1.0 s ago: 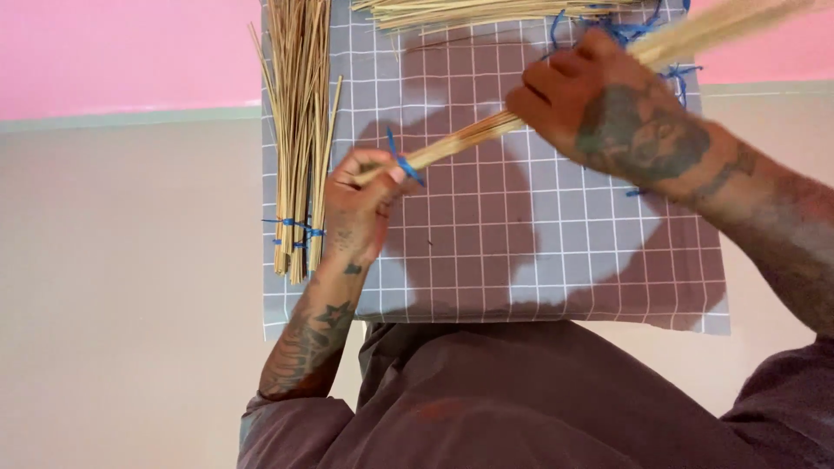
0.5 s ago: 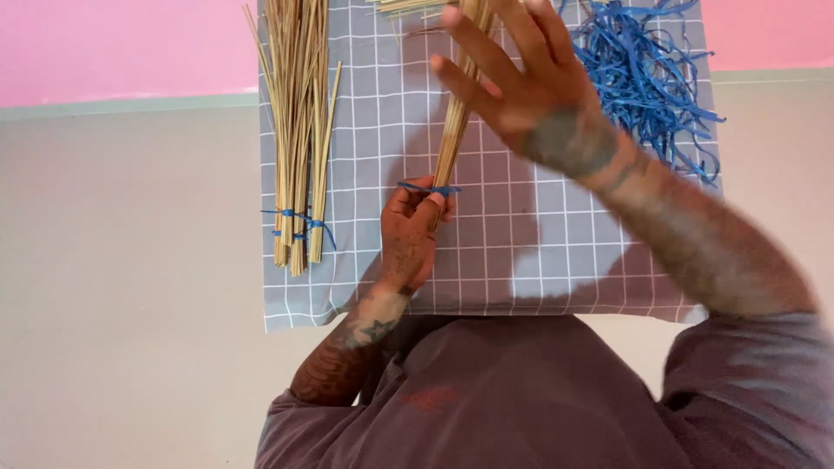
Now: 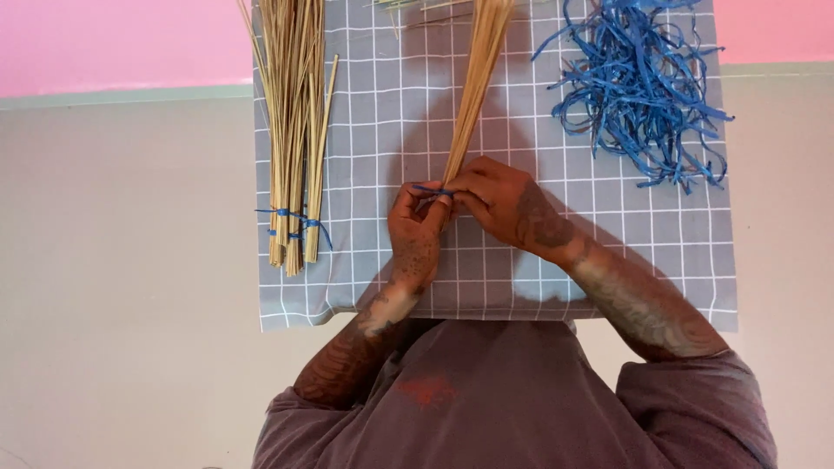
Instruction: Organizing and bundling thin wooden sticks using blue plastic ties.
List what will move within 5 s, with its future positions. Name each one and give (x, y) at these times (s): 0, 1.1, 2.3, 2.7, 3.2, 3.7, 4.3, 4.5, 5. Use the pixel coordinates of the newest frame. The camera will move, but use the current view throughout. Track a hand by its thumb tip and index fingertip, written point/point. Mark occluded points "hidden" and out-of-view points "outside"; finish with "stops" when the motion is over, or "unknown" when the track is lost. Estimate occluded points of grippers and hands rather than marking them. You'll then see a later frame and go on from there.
bundle of wooden sticks with blue tie: (477, 76) (497, 100) (507, 95) (509, 96) (507, 100) (512, 95) (524, 98) (521, 99) (514, 102)
left hand: (446, 195)/(443, 185) (447, 187)/(447, 183) (460, 194)/(465, 196) (458, 195)/(459, 199) (459, 198)/(461, 199) (455, 199)/(454, 198) stops
right hand: (451, 192)/(446, 187) (473, 228)/(463, 193) (460, 186)/(461, 184) (459, 187)/(459, 187) (462, 192)/(462, 189) (466, 193)/(472, 199) (466, 193)/(470, 201) (465, 188)/(467, 198) (458, 190)/(462, 197)

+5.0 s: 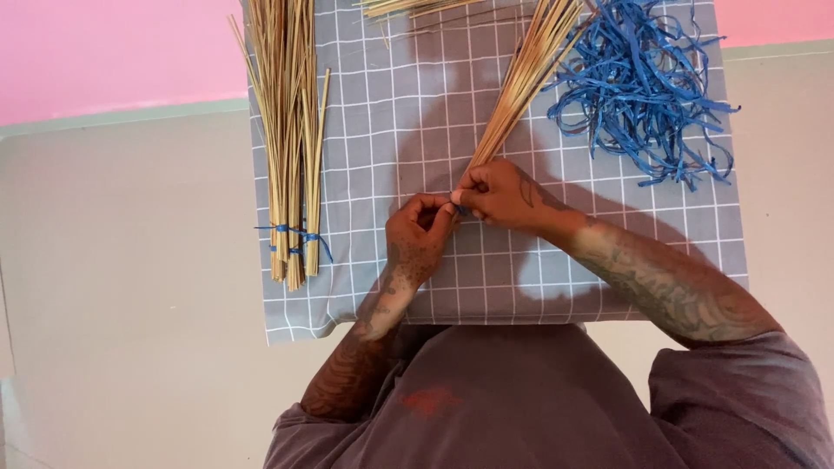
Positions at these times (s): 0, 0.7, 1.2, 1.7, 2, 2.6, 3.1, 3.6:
bundle of wooden sticks with blue tie: (509, 107) (487, 113) (488, 113) (491, 114) (492, 116) (491, 119) (489, 133) (403, 117)
left hand: (450, 206)/(449, 204) (417, 198)/(421, 200) (444, 200)/(442, 207) (443, 195)/(444, 207) (447, 202)/(447, 209) (445, 209)/(448, 214) (448, 229)/(453, 211) (404, 217)/(402, 210)
right hand: (458, 198)/(463, 204) (457, 206)/(460, 214) (455, 207)/(459, 215) (458, 216)/(468, 228) (460, 231)/(468, 221) (456, 221)/(464, 221) (448, 262)/(456, 262) (452, 271)/(451, 263)

